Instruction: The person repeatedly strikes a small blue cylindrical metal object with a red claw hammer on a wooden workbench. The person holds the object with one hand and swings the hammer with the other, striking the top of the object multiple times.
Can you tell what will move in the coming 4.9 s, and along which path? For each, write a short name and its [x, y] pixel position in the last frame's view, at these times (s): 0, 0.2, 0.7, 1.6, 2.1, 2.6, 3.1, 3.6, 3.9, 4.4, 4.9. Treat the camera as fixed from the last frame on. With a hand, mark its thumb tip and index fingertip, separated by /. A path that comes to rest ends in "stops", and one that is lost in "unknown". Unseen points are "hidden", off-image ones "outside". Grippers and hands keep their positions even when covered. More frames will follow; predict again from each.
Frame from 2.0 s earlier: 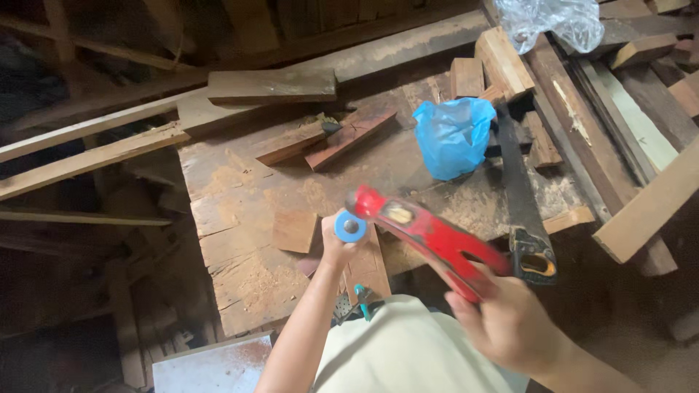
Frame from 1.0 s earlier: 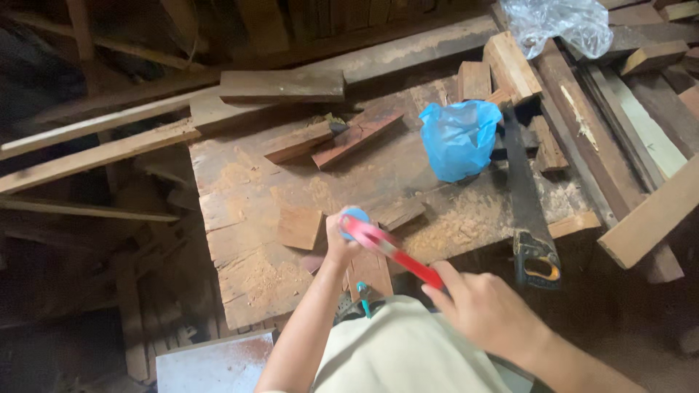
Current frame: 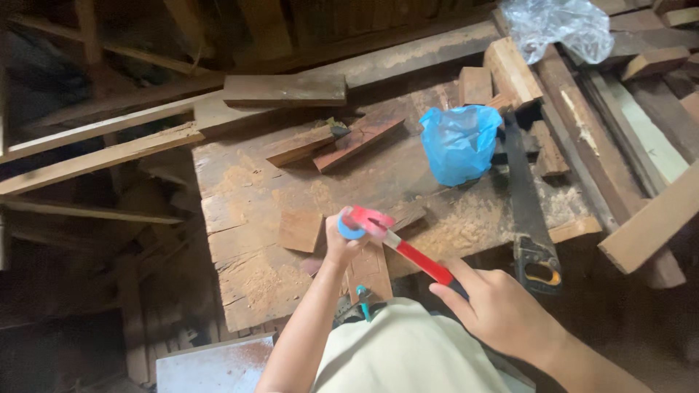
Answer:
red claw hammer: [406, 250] [438, 242] [420, 268] [448, 237] [435, 241] [427, 240] [421, 251] [430, 247] [435, 241] [424, 254] [437, 255]
chisel with blue-capped handle: [348, 226] [350, 228] [337, 223] [351, 224] [354, 225] [347, 217] [296, 216] [320, 211] [319, 213] [320, 227] [342, 235]
left hand: [369, 230]/[366, 221] [371, 227]/[364, 222] [361, 224]/[355, 221] [370, 225]/[360, 226] [372, 227]/[366, 223] [360, 215]/[352, 215] [318, 208]/[299, 204] [341, 221]/[331, 207] [343, 225]/[334, 210] [348, 232]/[335, 217] [368, 239]/[358, 238]
right hand: [437, 294]/[441, 273] [450, 294]/[458, 259] [443, 299]/[449, 270] [453, 289]/[454, 270] [441, 285]/[442, 261] [450, 286]/[456, 262] [439, 294]/[443, 274] [439, 301]/[437, 294] [443, 298]/[441, 291] [433, 307]/[434, 294] [453, 303]/[454, 285]

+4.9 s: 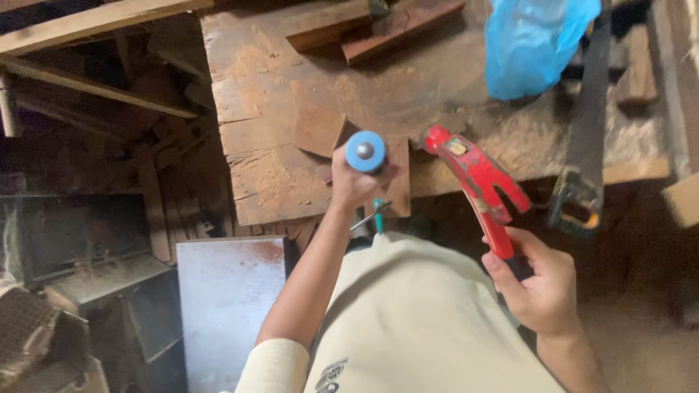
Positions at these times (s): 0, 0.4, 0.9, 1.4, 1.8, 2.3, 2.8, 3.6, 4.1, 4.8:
red claw hammer: [481, 196] [485, 203] [480, 212] [480, 210] [483, 210] [498, 210] [483, 194] [475, 212] [453, 213] [506, 207]
chisel with blue-capped handle: [366, 153] [384, 163] [382, 168] [385, 174] [372, 176] [379, 179] [361, 158] [381, 154] [384, 170] [399, 169]
left hand: [397, 162]/[385, 159] [413, 165]/[399, 164] [416, 173]/[398, 160] [418, 173]/[403, 167] [403, 173]/[390, 166] [407, 178]/[387, 165] [397, 155]/[375, 167] [412, 154]/[390, 167] [408, 177]/[399, 164] [415, 178]/[406, 165]
right hand: [486, 254]/[492, 235] [498, 257]/[500, 235] [496, 265]/[499, 238] [498, 264]/[501, 237] [506, 265]/[508, 239] [521, 263]/[521, 237] [489, 256]/[491, 237] [479, 273]/[478, 258] [468, 272]/[468, 252] [487, 262]/[496, 239]

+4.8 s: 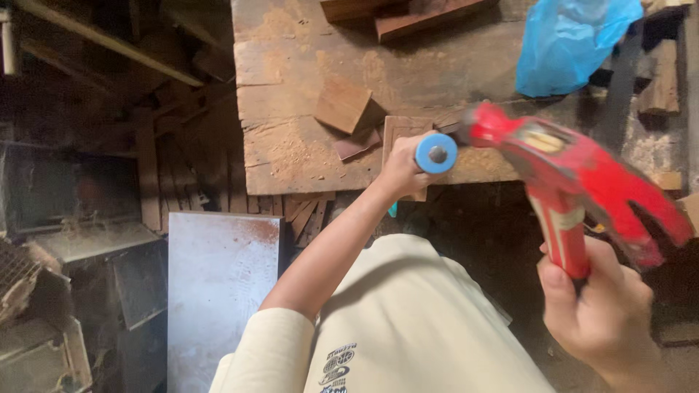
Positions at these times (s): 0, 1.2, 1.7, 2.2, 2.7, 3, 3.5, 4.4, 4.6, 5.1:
red claw hammer: [562, 199] hidden hidden [554, 159] [491, 189] [594, 191] [517, 210] [473, 218] [494, 215] [511, 226]
chisel with blue-capped handle: [434, 154] [432, 154] [435, 156] [436, 157] [430, 157] [430, 162] [425, 168] [417, 174] [422, 169] [425, 170]
left hand: [449, 166]/[442, 150] [447, 168]/[441, 144] [445, 173]/[442, 149] [446, 172]/[443, 141] [443, 172]/[442, 147] [443, 174]/[437, 156] [442, 179]/[436, 164] [437, 182]/[433, 165] [435, 179]/[425, 175] [439, 179]/[430, 170]
right hand: [534, 254]/[546, 232] [518, 222]/[530, 207] [515, 219]/[525, 202] [518, 227]/[525, 208] [525, 246]/[533, 225] [545, 251]/[552, 240] [522, 270]/[528, 256] [491, 272]/[505, 250] [505, 289]/[520, 262] [480, 291]/[501, 264]

